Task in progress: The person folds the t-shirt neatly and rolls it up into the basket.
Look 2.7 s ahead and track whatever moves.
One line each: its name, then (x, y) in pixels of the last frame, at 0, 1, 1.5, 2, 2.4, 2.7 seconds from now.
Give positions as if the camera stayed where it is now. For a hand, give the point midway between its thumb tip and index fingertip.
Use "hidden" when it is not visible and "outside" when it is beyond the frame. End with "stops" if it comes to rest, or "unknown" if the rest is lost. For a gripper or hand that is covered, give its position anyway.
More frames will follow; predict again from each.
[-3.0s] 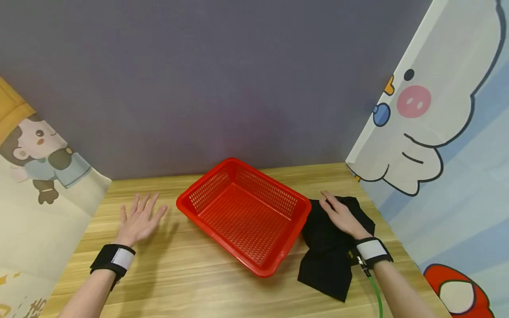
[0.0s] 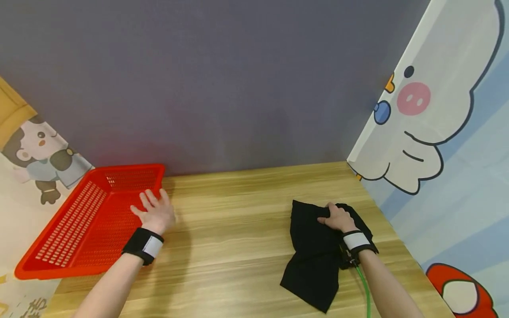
black t-shirt: (321, 246) (268, 221) (251, 215) (248, 200) (240, 179) hidden
left hand: (173, 204) (235, 223) (208, 204) (176, 170) (155, 119) unknown
right hand: (326, 214) (301, 196) (292, 218) (297, 195) (306, 170) unknown

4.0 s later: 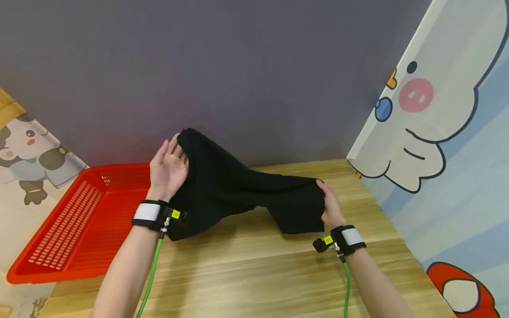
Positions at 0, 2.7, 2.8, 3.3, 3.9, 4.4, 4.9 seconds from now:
black t-shirt: (236, 188) (257, 209) (258, 215) (257, 228) (255, 233) stops
left hand: (183, 139) (177, 224) (186, 228) (195, 231) (201, 223) (206, 227) (206, 228)
right hand: (319, 182) (347, 223) (339, 229) (315, 226) (301, 214) (307, 221) (304, 204)

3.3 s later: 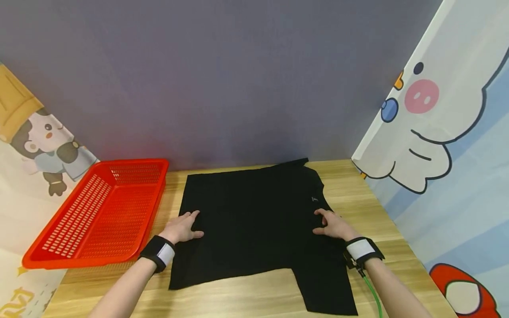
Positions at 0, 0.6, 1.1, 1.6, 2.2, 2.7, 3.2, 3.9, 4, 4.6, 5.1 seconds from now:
left hand: (200, 226) (206, 218) (211, 223) stops
right hand: (318, 225) (305, 212) (311, 220) (308, 203) (292, 177) (291, 176) (283, 176) (301, 193) (302, 198) (306, 197) (335, 250)

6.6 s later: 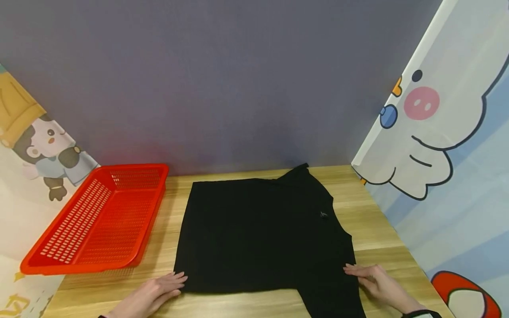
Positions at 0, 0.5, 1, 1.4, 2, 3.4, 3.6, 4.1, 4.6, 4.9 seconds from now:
black t-shirt: (264, 237) (265, 238) (264, 235) (264, 231) (263, 228) stops
left hand: (184, 294) (179, 288) (171, 281) (176, 265) (184, 252) (186, 245) (185, 243) stops
right hand: (351, 280) (355, 279) (360, 265) (359, 252) (350, 242) (342, 238) (342, 238) (344, 235) (344, 237) (345, 240)

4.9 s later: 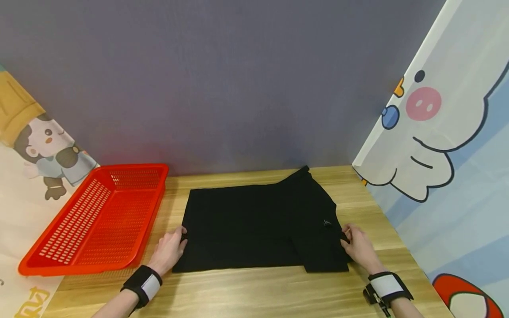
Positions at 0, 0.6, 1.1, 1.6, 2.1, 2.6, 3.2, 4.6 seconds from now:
black t-shirt: (262, 227) (263, 227) (263, 226) (263, 225) (263, 226) (262, 226) (263, 230) (261, 243)
left hand: (185, 240) (201, 243) (199, 243) (200, 244) (200, 243) (199, 237) (198, 242) (194, 207)
right hand: (346, 241) (345, 269) (337, 252) (327, 212) (315, 211) (325, 234) (330, 243) (316, 197)

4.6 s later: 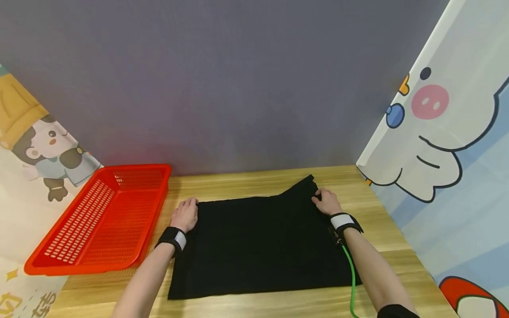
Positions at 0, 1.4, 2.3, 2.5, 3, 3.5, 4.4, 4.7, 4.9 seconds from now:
left hand: (197, 207) (196, 209) (196, 212) (195, 211) (192, 208) (184, 227) (217, 231) (225, 232) (224, 232)
right hand: (319, 198) (334, 206) (322, 191) (322, 190) (329, 187) (338, 202) (328, 206) (319, 207) (318, 207)

